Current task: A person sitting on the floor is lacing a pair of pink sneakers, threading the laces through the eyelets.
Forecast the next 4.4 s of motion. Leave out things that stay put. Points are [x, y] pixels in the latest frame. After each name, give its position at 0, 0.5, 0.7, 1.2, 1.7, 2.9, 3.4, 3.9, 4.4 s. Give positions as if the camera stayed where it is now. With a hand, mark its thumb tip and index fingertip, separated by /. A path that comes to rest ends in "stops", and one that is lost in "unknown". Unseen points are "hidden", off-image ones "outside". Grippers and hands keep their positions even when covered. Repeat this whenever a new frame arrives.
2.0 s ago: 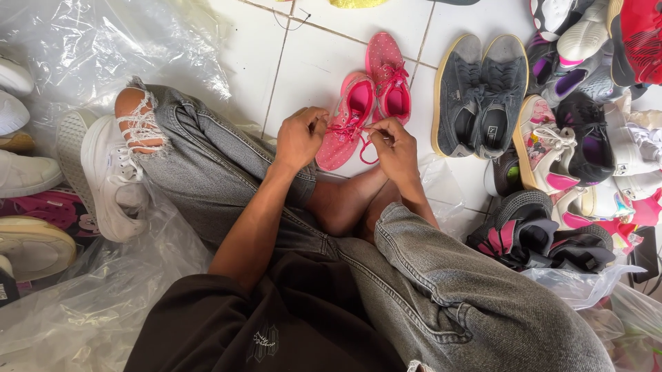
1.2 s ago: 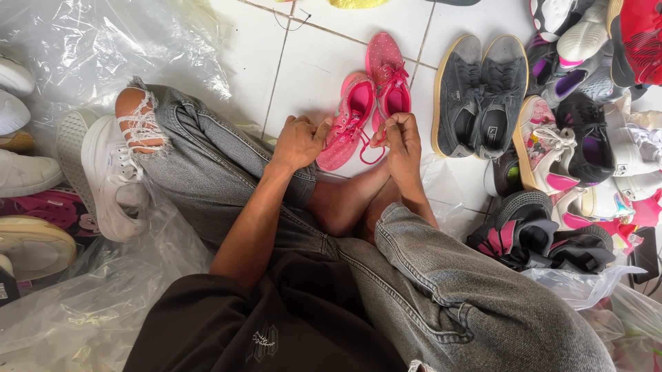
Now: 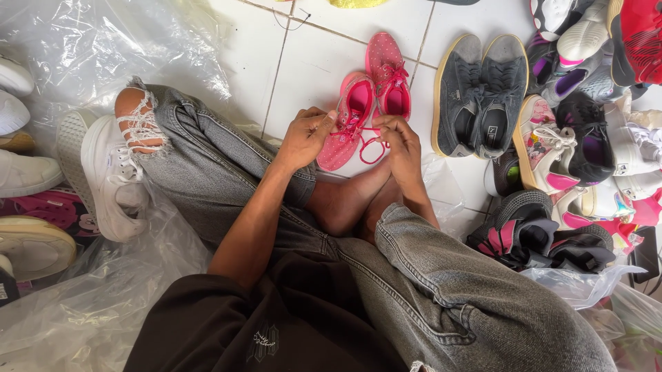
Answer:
left hand: [335, 111]/[330, 139] [335, 111]/[331, 137] [335, 112]/[333, 135] [344, 116]/[355, 107] [342, 113]/[348, 103] [336, 112]/[346, 103] [333, 114]/[346, 103] [330, 117]/[350, 104] [356, 139]/[366, 132]
right hand: [383, 130]/[380, 139] [391, 121]/[389, 129] [386, 122]/[386, 125] [371, 139]/[368, 131] [376, 133]/[374, 131] [379, 127]/[380, 117] [384, 122]/[384, 116] [361, 146]/[364, 141] [367, 133]/[360, 145]

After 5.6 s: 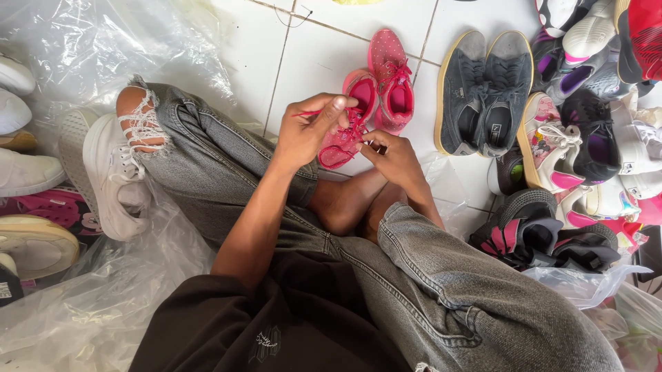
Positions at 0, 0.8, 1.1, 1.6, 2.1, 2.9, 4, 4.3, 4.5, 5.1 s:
left hand: [343, 104]/[356, 106] [346, 123]/[355, 117] [352, 136]/[358, 122] [338, 121]/[347, 111] [349, 110]/[340, 107] [346, 111]/[341, 111] [339, 123]/[343, 111] [339, 123]/[344, 111] [340, 124]/[345, 112] [342, 127]/[346, 119]
right hand: [364, 145]/[362, 141] [377, 136]/[376, 138] [364, 140]/[361, 125] [370, 134]/[368, 129] [367, 125]/[364, 122] [358, 122]/[353, 119] [359, 121]/[353, 119] stops

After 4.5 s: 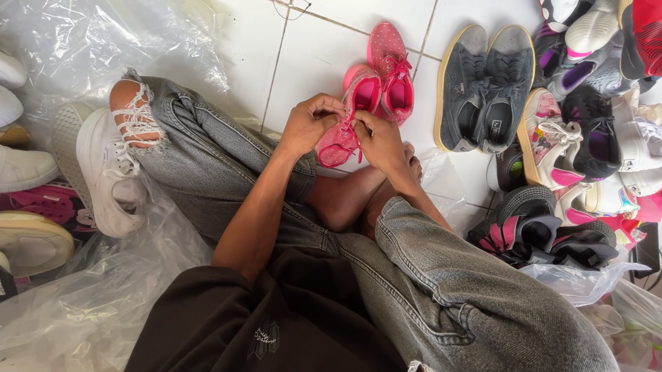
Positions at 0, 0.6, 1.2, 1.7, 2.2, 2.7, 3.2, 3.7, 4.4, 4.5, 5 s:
left hand: [340, 120]/[345, 107] [342, 123]/[346, 115] [333, 111]/[335, 111] [328, 112]/[332, 114] [332, 105]/[331, 118] [330, 100]/[325, 100] [332, 116]/[329, 120] [332, 116]/[327, 121] [330, 93]/[330, 103] [328, 94]/[329, 99] [315, 96]/[323, 83]
right hand: [356, 122]/[352, 119] [358, 121]/[354, 120] [375, 119]/[364, 108] [372, 119]/[368, 110] [373, 130]/[369, 110] [376, 129]/[369, 109] [377, 129]/[370, 109] [378, 129]/[372, 108] [388, 120]/[384, 117] [385, 123]/[382, 123] [363, 115]/[361, 97]

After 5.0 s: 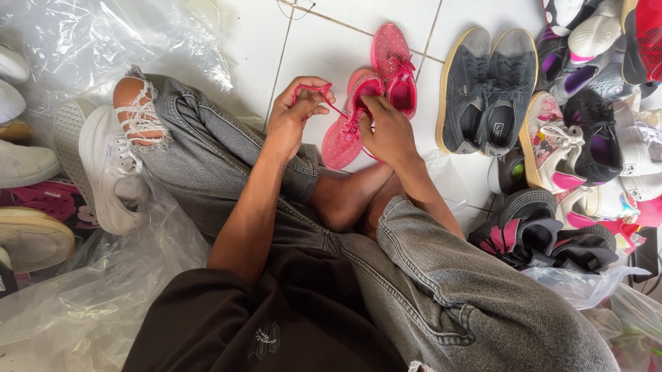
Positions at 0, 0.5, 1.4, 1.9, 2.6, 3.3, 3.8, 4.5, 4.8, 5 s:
left hand: [318, 97]/[326, 84] [326, 95]/[328, 88] [325, 89]/[326, 112] [325, 97]/[346, 114] [333, 127]/[343, 123] [340, 125]/[337, 122] [344, 124]/[343, 121] [345, 120]/[345, 123] [345, 121]/[343, 125] [347, 122]/[346, 120]
right hand: [366, 116]/[363, 98] [360, 114]/[365, 98] [368, 117]/[364, 93] [370, 129]/[363, 98] [366, 120]/[370, 95] [369, 121]/[369, 99] [374, 132]/[369, 101] [363, 133]/[366, 117] [363, 129]/[364, 118] [364, 124]/[363, 117]

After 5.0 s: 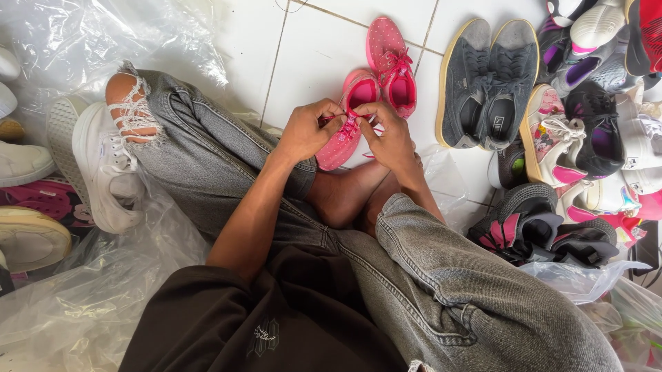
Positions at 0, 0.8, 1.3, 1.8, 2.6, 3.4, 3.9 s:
left hand: [343, 118]/[342, 116] [349, 116]/[355, 106] [348, 114]/[353, 105] [349, 115]/[354, 108] [348, 117]/[352, 106] [336, 120]/[350, 106] [329, 123]/[349, 106]
right hand: [360, 120]/[359, 112] [360, 121]/[361, 110] [357, 120]/[360, 117] [356, 124]/[362, 120] [367, 115]/[367, 113] [397, 102]/[395, 98] [373, 112]/[374, 108]

